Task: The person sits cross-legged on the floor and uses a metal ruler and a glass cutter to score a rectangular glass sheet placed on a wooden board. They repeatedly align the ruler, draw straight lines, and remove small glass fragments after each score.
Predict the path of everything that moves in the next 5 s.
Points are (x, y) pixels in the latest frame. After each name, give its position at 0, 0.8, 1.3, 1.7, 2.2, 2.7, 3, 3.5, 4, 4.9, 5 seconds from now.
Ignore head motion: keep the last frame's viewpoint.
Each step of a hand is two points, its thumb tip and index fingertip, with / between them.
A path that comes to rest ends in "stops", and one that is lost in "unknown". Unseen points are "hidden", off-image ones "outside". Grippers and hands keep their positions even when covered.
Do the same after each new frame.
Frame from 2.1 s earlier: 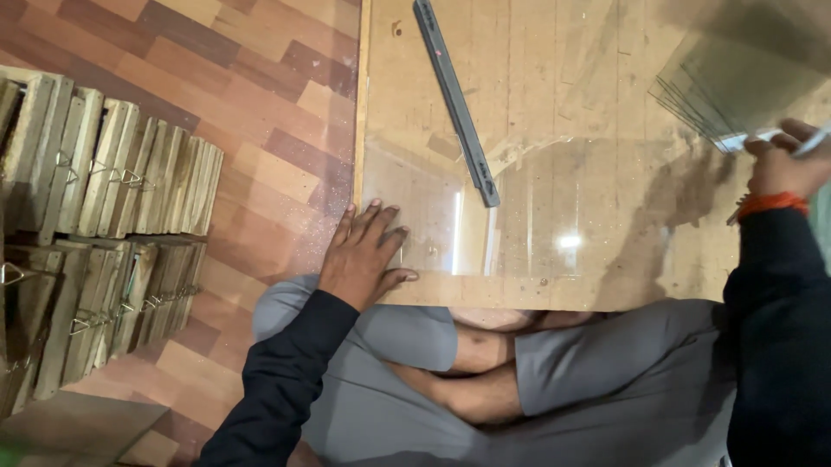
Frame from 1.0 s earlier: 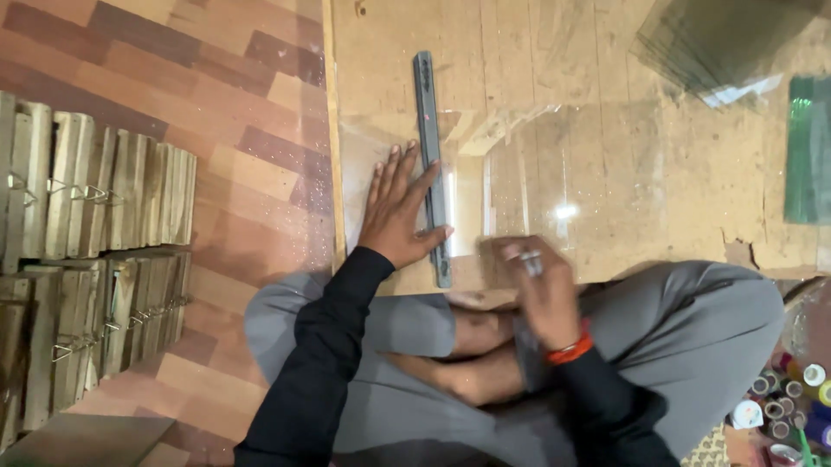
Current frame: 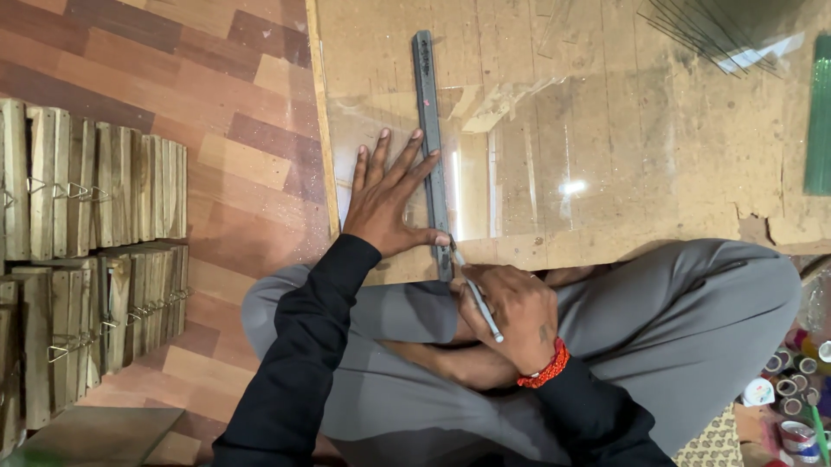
grey metal ruler: (434, 156) (424, 154) (419, 152) (416, 155) (421, 163) (483, 180) stops
pen-shaped glass cutter: (474, 292) (459, 122) (457, 85) (474, 235) (477, 263) (504, 372) (491, 333) (497, 324) (497, 307) (725, 120) (731, 110)
clear glass sheet: (449, 169) (449, 169) (449, 169) (449, 169) (449, 169) (453, 184) (457, 197) (478, 200) (508, 190) (453, 184) (428, 180)
small cut glass pane: hidden hidden hidden hidden hidden hidden hidden (395, 210) (404, 209) outside outside
left hand: (449, 252)/(436, 153) (450, 251)/(436, 154) (449, 254)/(439, 153) (450, 247)/(440, 151) (447, 243)/(437, 147) (447, 238)/(428, 184) (456, 295)/(444, 230) (451, 287)/(447, 236) (445, 288)/(441, 253) (453, 265)/(455, 214) (428, 260)/(430, 210)
right hand: (467, 288)/(469, 270) (446, 122)/(452, 107) (443, 89)/(451, 86) (455, 233)/(457, 224) (465, 263)/(469, 249) (498, 310)/(464, 310) (490, 271)/(468, 273) (486, 271)/(476, 286) (465, 278)/(460, 253) (736, 56)/(769, 33) (747, 44)/(784, 17)

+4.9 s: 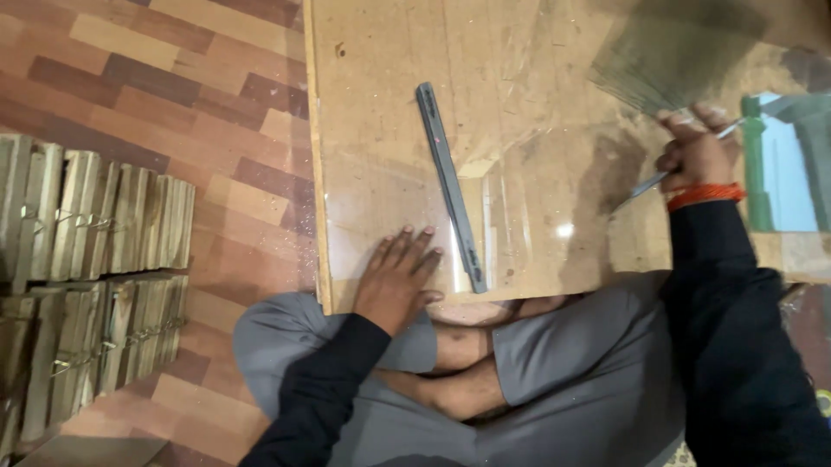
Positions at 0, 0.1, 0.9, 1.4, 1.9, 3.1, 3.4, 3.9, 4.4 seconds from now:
grey metal ruler: (451, 187) (451, 187) (451, 187) (406, 184) stops
pen-shaped glass cutter: (675, 169) (679, 160) (478, 239) (449, 256) (484, 274) (439, 176) (437, 169) (441, 165) (452, 302)
clear glass sheet: (435, 223) (413, 219) (381, 206) (379, 211) stops
left hand: (437, 298)/(437, 250) (413, 293)/(415, 246) (370, 266)/(356, 221) (423, 282)/(418, 192) (428, 287)/(418, 193) (429, 287)/(419, 196) (428, 288)/(420, 197) (428, 287)/(420, 197) (429, 279)/(421, 191)
right hand: (676, 115)/(702, 97) (683, 106)/(713, 84) (459, 254)/(452, 211) (445, 258)/(445, 220) (508, 252)/(470, 260) (427, 171)/(432, 160) (425, 165)/(428, 154) (424, 166)/(432, 165) (435, 294)/(436, 283)

